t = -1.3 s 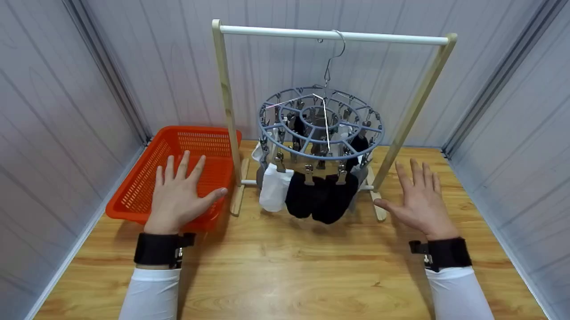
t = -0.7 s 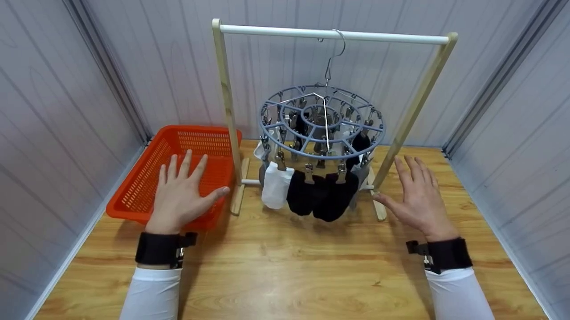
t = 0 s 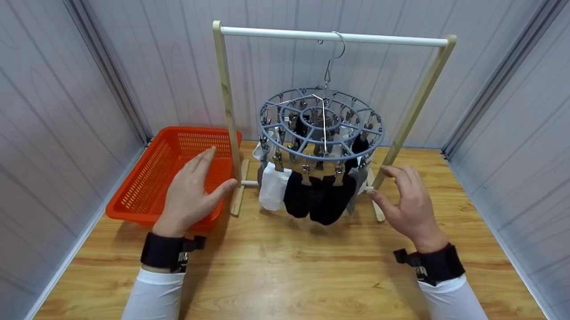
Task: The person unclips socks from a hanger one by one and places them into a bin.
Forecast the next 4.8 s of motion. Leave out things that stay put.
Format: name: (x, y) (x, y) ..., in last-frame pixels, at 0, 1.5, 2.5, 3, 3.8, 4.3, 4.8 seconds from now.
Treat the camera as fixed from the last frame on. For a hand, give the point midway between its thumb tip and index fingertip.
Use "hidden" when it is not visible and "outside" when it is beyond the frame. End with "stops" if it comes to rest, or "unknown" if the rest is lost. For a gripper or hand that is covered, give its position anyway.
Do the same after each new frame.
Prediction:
black sock: (300, 195) (300, 195) (295, 203) stops
left hand: (222, 162) (288, 191) (298, 198) (301, 203) (295, 203) stops
right hand: (373, 178) (328, 194) (312, 184) (299, 172) (301, 174) stops

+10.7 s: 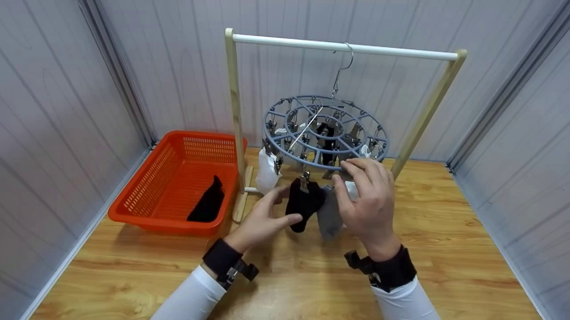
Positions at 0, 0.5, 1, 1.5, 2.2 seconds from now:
black sock: (305, 204) (304, 210) (298, 214) (300, 215) (297, 220)

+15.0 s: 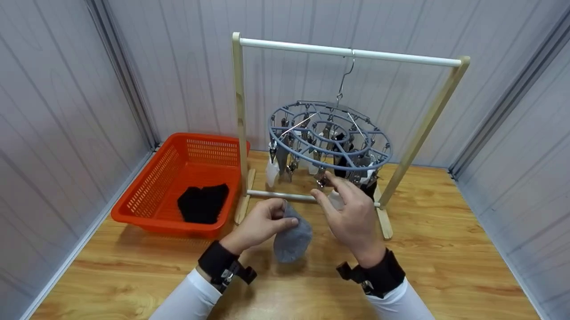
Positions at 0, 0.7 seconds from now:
gray sock: (292, 234) (264, 211)
left hand: (289, 219) (263, 193)
right hand: (317, 181) (333, 179)

